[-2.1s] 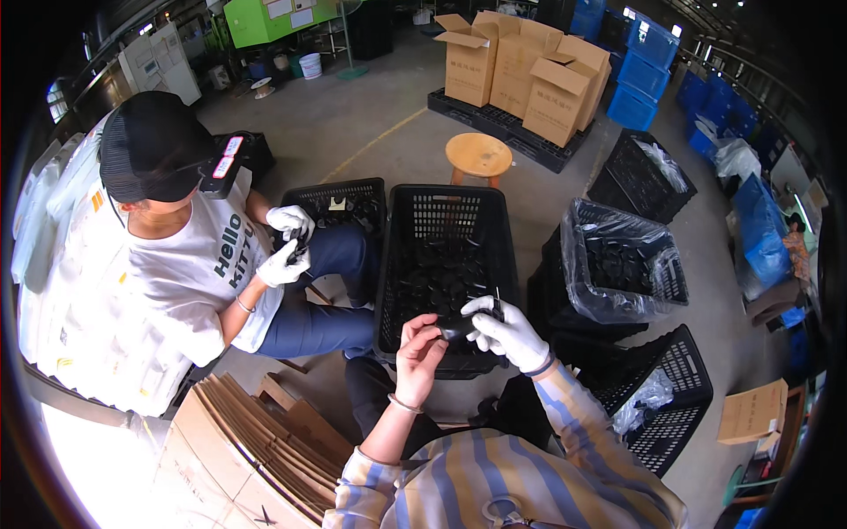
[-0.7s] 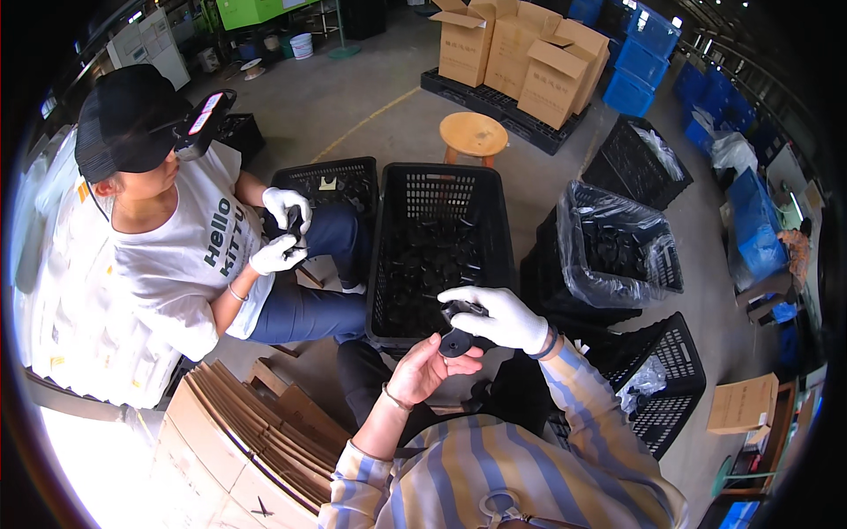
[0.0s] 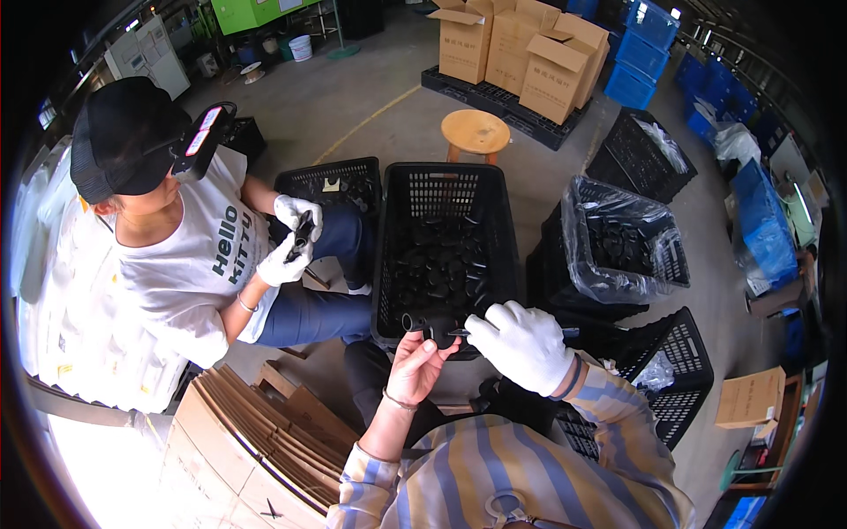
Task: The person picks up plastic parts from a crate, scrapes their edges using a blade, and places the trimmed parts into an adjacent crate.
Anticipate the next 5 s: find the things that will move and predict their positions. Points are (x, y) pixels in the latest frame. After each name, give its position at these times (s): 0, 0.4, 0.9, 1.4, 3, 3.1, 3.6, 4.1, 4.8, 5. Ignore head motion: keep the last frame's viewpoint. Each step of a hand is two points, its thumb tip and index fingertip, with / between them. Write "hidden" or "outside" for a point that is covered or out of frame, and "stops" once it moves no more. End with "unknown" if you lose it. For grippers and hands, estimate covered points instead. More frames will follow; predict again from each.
small trimming blade: (462, 332) (462, 336) (498, 352) (462, 313) hidden hidden (501, 288) (506, 292) (508, 283) (496, 281)
black plastic part: (431, 328) (443, 328) (476, 357) (460, 346) (460, 360) (537, 301) hidden hidden hidden hidden
black plastic part: hidden hidden hidden hidden hidden hidden hidden hidden (433, 319) (428, 336)
left hand: (428, 342)/(434, 321) (448, 349)/(439, 320) (463, 368)/(461, 330) (438, 346)/(458, 340) (419, 339)/(424, 345) (410, 340)/(415, 353) (413, 326)/(410, 326) (417, 319)/(420, 310) (428, 302)/(436, 308) (427, 311)/(432, 321)
right hand: (485, 340)/(479, 322) (485, 343)/(475, 325) (480, 347)/(491, 363) (452, 327)/(457, 316) (476, 336)/(476, 345) (564, 295)/(547, 298) (502, 290)/(519, 278) (507, 296)/(519, 291) (505, 292)/(519, 286) (492, 295)/(504, 281)

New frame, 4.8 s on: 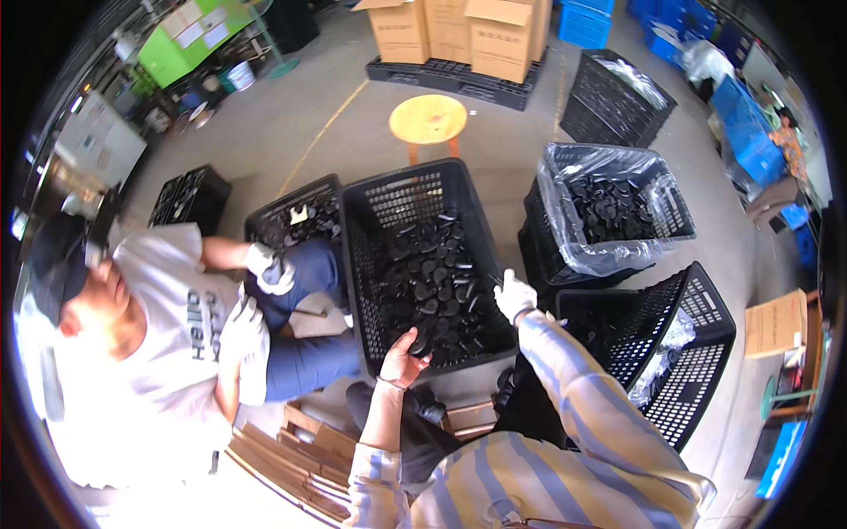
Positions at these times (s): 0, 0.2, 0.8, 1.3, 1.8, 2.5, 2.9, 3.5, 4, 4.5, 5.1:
small trimming blade: (496, 280) (480, 287) (496, 347) (493, 358) (486, 360) (469, 388) (460, 388) (481, 385) (498, 383) (491, 390) (483, 398)
black plastic part: (421, 345) (417, 370) (457, 361) (457, 379) (465, 387) (433, 383) (432, 377) (461, 388) (471, 397) (486, 409) (451, 381)
left hand: (411, 329)/(421, 332) (408, 346)/(417, 353) (456, 372)/(454, 358) (444, 391)/(449, 373) (431, 392)/(439, 376) (424, 397)/(436, 365) (436, 395)/(426, 364) (471, 403)/(444, 371) (474, 414)/(455, 381) (478, 429)/(477, 394) (460, 405)/(452, 366)
right hand: (495, 290)/(509, 280) (478, 304)/(490, 284) (472, 351)/(467, 334) (472, 366)/(468, 354) (473, 374)/(465, 356) (490, 385)/(493, 378) (476, 391)/(481, 379) (487, 389)/(492, 379) (487, 391)/(498, 388) (494, 400)/(516, 396) (479, 379)/(484, 417)

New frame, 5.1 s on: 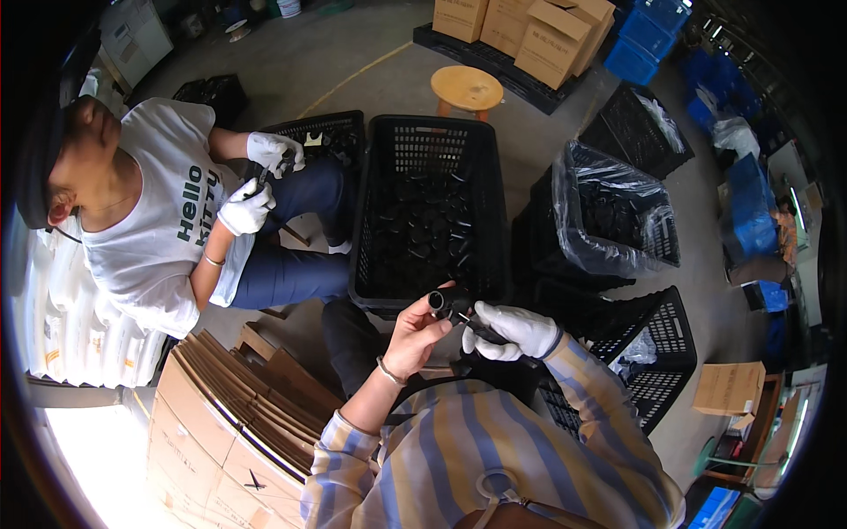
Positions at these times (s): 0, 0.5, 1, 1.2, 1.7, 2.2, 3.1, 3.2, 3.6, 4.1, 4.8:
small trimming blade: (478, 328) (474, 276) (459, 269) (461, 266) (472, 271) (457, 270) (500, 274) (505, 274) (491, 271) (470, 272) (462, 281)
black plastic part: (450, 304) (444, 308) (442, 303) (446, 303) (458, 308) (431, 301) (465, 314) (478, 306) (465, 302) (435, 296) (441, 306)
left hand: (452, 332)/(455, 289) (422, 310)/(432, 302) (433, 317)/(435, 298) (440, 320)/(442, 307) (449, 327)/(450, 320) (417, 314)/(416, 298) (451, 331)/(442, 331) (452, 318)/(449, 320) (432, 313)/(439, 300) (411, 297)/(409, 263) (430, 304)/(427, 303)
right hand: (480, 306)/(473, 349) (468, 286)/(456, 293) (445, 279)/(447, 285) (447, 278)/(450, 285) (457, 283)/(456, 288) (440, 278)/(441, 289) (471, 295)/(472, 303) (491, 287)/(487, 284) (479, 280)/(476, 282) (456, 285)/(456, 283) (452, 295)/(452, 285)

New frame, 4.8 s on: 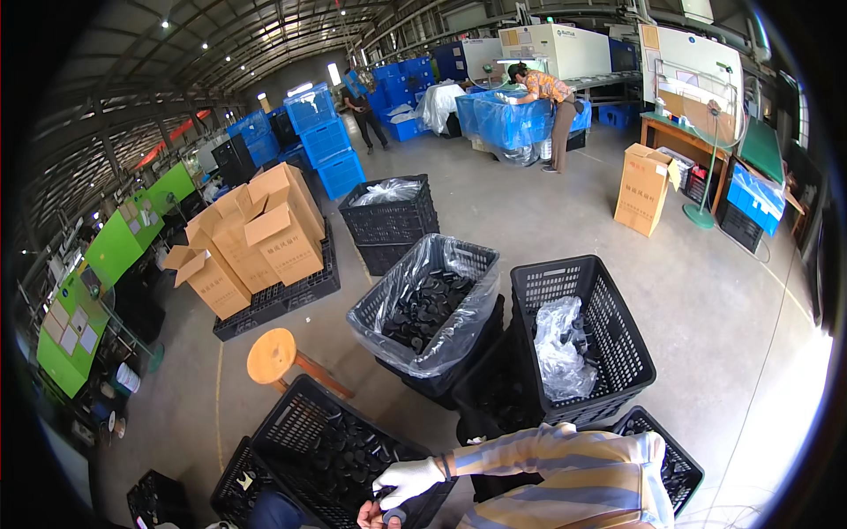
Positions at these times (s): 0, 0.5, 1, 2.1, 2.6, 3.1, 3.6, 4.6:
small trimming blade: (381, 492) hidden hidden hidden hidden (367, 462) (374, 476) (373, 503)
black plastic part: (393, 513) (386, 514) (411, 391) hidden hidden hidden hidden hidden
black plastic part: hidden hidden hidden hidden hidden (367, 491) (372, 505) (361, 509)
left hand: (388, 518)/(388, 518) (395, 518)/(391, 519) outside (337, 504)/(342, 500) (386, 481)/(396, 481) (360, 498)/(348, 496) (378, 518)/(369, 512) (357, 527)/(361, 504)
right hand: (385, 506)/(382, 498) (393, 507)/(393, 497) (425, 379)/(421, 389) (403, 453)/(408, 447) (399, 444)/(404, 439) (364, 480)/(362, 478) (372, 494)/(364, 491) (382, 495)/(383, 487)

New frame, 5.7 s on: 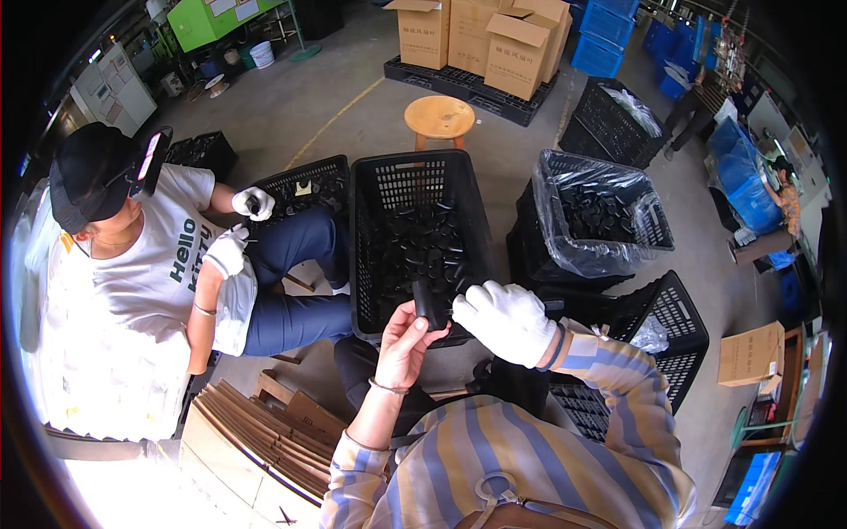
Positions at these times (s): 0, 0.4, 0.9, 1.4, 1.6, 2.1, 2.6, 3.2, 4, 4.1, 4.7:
small trimming blade: (453, 312) (455, 309) (459, 305) (462, 301) (470, 288) (474, 288) (475, 286) (478, 284) hidden hidden hidden
black plastic part: (430, 304) (453, 321) (464, 343) (444, 333) (445, 319) (449, 322) (447, 318) (449, 314) (437, 325) (436, 324) hidden
left hand: (423, 321)/(425, 301) (454, 344)/(439, 312) (452, 360)/(457, 333) (411, 325)/(431, 326) (414, 323)/(427, 319) (444, 338)/(447, 324) (445, 334)/(443, 324) (413, 325)/(422, 317) (436, 343)/(435, 319) (438, 343)/(434, 319) (406, 324)/(408, 337)
right hand: (472, 318)/(471, 306) (478, 314)/(477, 311) (477, 321)/(483, 343) (443, 327)/(444, 311) (450, 308)/(454, 300) (454, 306)/(457, 308) (454, 304)/(458, 307) (456, 299)/(462, 305) (479, 333)/(456, 329) (478, 332)/(457, 327) (576, 235)/(558, 242)

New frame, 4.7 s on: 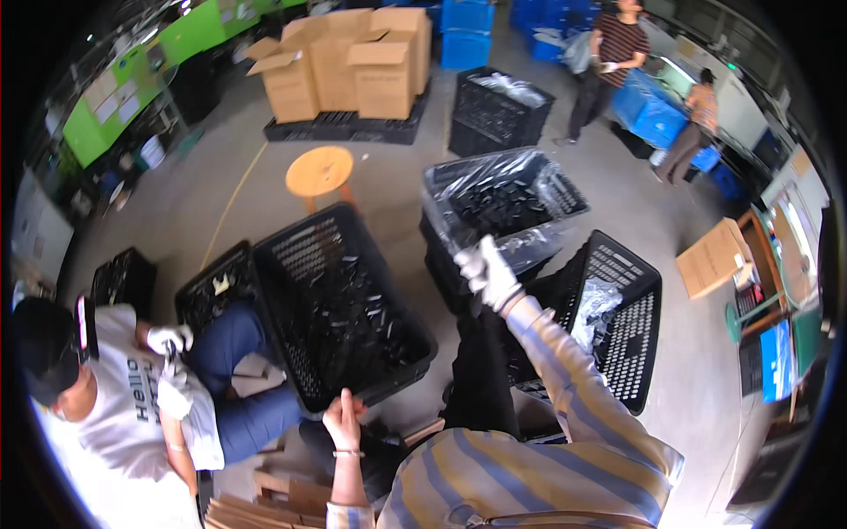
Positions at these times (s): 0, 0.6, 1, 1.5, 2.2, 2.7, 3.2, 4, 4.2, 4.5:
small trimming blade: hidden hidden hidden (393, 306) (409, 341) (412, 340) (416, 339) (410, 350) (417, 345) hidden
black plastic part: hidden hidden hidden (340, 344) (381, 353) (387, 368) (384, 367) (374, 368) (388, 358) (461, 234)
left hand: (350, 389)/(359, 399) (355, 367)/(350, 355) (356, 359)/(352, 349) (332, 351)/(328, 344) (373, 374)/(372, 359) (371, 380)/(375, 367) (378, 382)/(375, 367) (381, 387)/(362, 366) (383, 377)/(362, 356) (375, 392)/(357, 384)
right hand: (483, 243)/(468, 256) (414, 313)/(423, 303) (409, 316)/(418, 311) (383, 313)/(390, 312) (395, 352)/(384, 336) (410, 359)/(387, 347) (399, 358)/(385, 338) (399, 364)/(382, 344) (405, 359)/(396, 345) (466, 247)/(457, 253)

